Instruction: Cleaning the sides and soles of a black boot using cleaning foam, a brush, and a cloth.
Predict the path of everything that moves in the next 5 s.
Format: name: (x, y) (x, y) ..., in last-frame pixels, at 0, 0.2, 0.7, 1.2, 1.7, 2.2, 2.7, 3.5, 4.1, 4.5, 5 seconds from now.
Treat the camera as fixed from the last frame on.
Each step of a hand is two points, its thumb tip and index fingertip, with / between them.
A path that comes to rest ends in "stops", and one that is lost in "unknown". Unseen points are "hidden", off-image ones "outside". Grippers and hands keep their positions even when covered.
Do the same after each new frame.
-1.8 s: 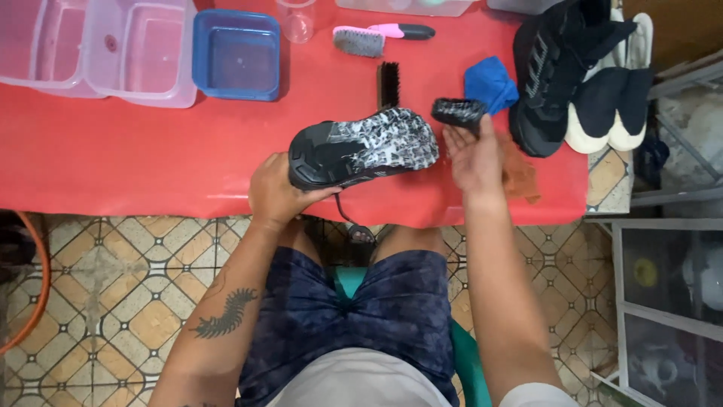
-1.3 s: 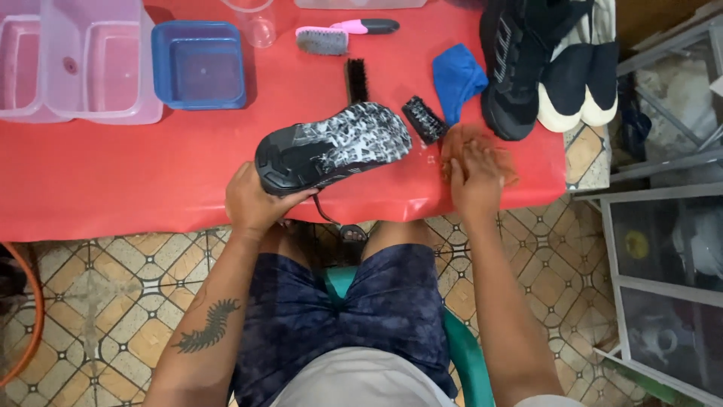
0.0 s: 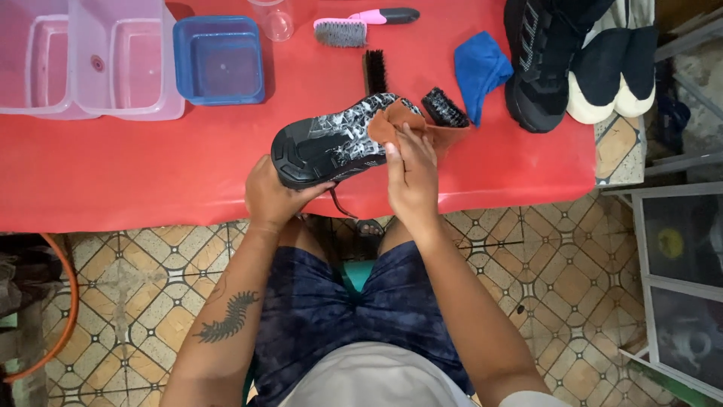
orange cloth: (407, 127) (392, 129) (337, 152) (382, 95) (339, 116) (333, 119) (339, 124) (385, 127) (376, 140) (371, 137) (345, 126)
left hand: (332, 187)/(292, 167) (332, 186)/(292, 167) (325, 182)/(294, 168) (332, 184)/(294, 158) (332, 190)/(294, 167) (329, 187)/(295, 167) (337, 183)/(299, 154) (332, 188)/(292, 169) stops
right hand: (387, 147)/(387, 130) (370, 150)/(370, 138) (318, 190)/(316, 171) (448, 103)/(453, 40) (326, 133)/(320, 113) (370, 127)/(367, 128) (293, 146)/(276, 121) (425, 131)/(413, 109) (387, 152)/(386, 143) (375, 162)/(364, 138) (353, 143)/(342, 118)

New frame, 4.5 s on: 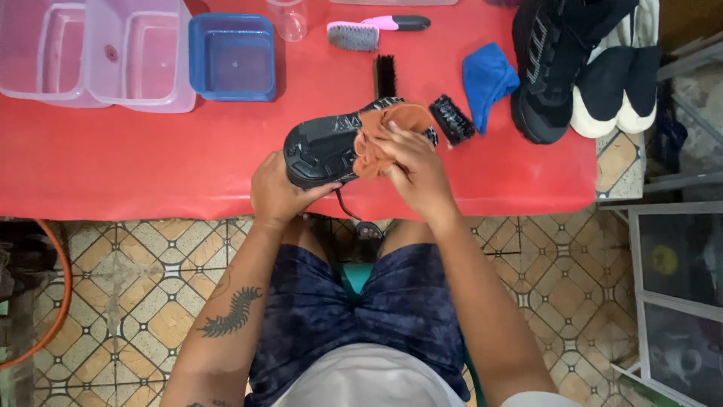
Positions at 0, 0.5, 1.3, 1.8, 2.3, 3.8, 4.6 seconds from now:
orange cloth: (386, 137) (364, 124) (330, 135) (376, 123) (480, 99) (391, 105) (402, 118)
right hand: (381, 164)/(372, 140) (361, 145)/(352, 119) (318, 161)/(305, 146) (398, 122)/(386, 105) (515, 96)/(524, 69) (391, 115)/(385, 109) (414, 125)/(405, 121)

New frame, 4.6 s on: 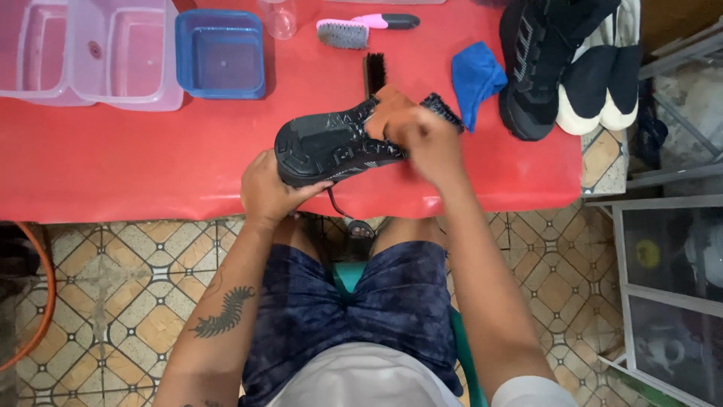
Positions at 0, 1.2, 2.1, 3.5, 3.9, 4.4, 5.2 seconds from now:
orange cloth: (392, 115) (404, 114) (398, 142) (379, 118) (454, 111) (424, 117) (389, 118)
right hand: (404, 123)/(395, 119) (410, 120)/(422, 130) (399, 170)/(398, 159) (377, 142)/(378, 124) (484, 120)/(487, 101) (434, 126)/(423, 118) (395, 136)/(384, 128)

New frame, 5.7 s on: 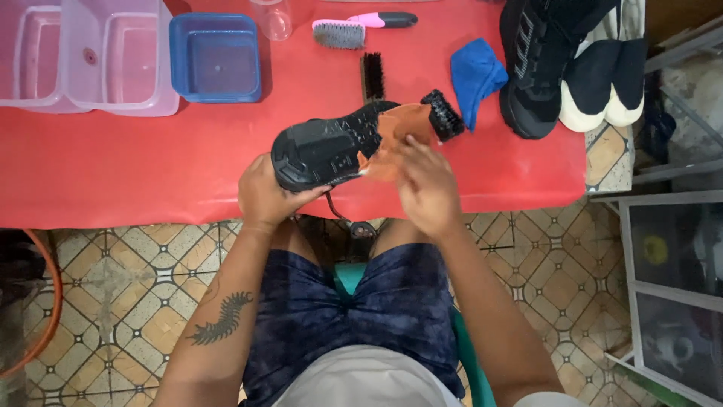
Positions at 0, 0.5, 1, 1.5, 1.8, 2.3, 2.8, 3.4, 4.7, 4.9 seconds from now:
orange cloth: (398, 137) (426, 125) (433, 127) (413, 103) (374, 113) (341, 118) (405, 117) (503, 128) (494, 166) (494, 166)
right hand: (399, 171)/(383, 153) (419, 137)/(416, 115) (450, 123)/(447, 112) (414, 113)/(405, 115) (338, 135)/(334, 120) (361, 142)/(351, 128) (411, 145)/(405, 130) (544, 138)/(545, 116) (432, 127)/(455, 119) (432, 133)/(452, 121)

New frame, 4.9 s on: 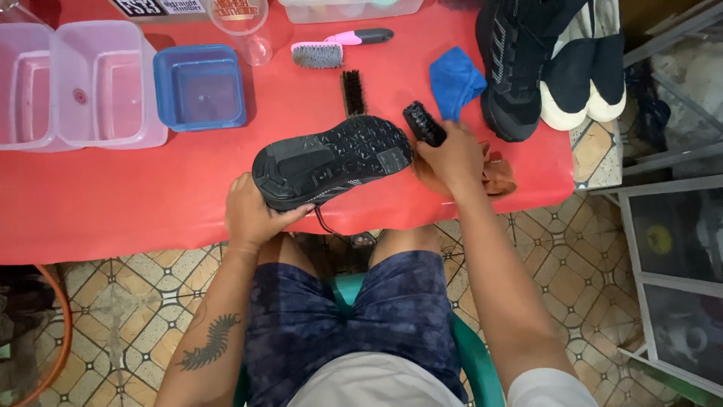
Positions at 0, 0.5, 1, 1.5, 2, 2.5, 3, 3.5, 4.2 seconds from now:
small black scrubbing brush: (425, 124) (393, 157) (395, 150) (387, 155) (394, 148) (390, 158) (414, 167) (412, 166) (401, 152)
right hand: (418, 143)/(438, 130) (393, 166)/(388, 152) (385, 151)/(388, 132) (386, 162)/(386, 139) (382, 145)/(382, 131) (385, 168)/(385, 142) (401, 167)/(413, 146) (406, 171)/(411, 147) (391, 162)/(393, 138)

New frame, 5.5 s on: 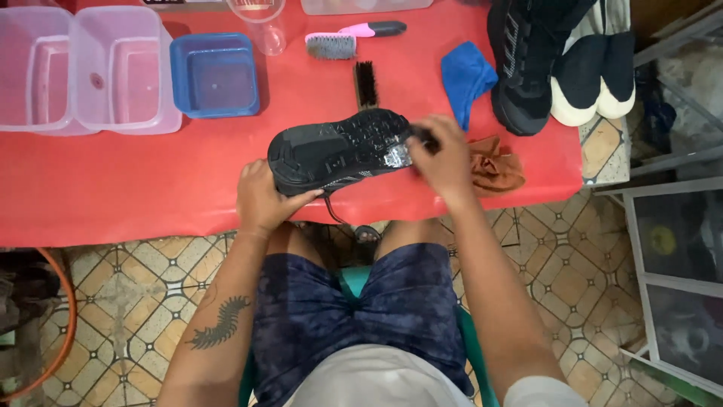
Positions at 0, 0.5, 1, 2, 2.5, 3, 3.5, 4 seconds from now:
small black scrubbing brush: (425, 139) (403, 141) (412, 126) (397, 117) (376, 124) (379, 111) (358, 114) (382, 106)
right hand: (409, 142)/(412, 124) (389, 150)/(391, 127) (396, 130)/(402, 110) (381, 122)/(390, 96) (361, 134)/(362, 105) (366, 118)/(366, 92) (347, 121)/(344, 92) (371, 115)/(371, 85)

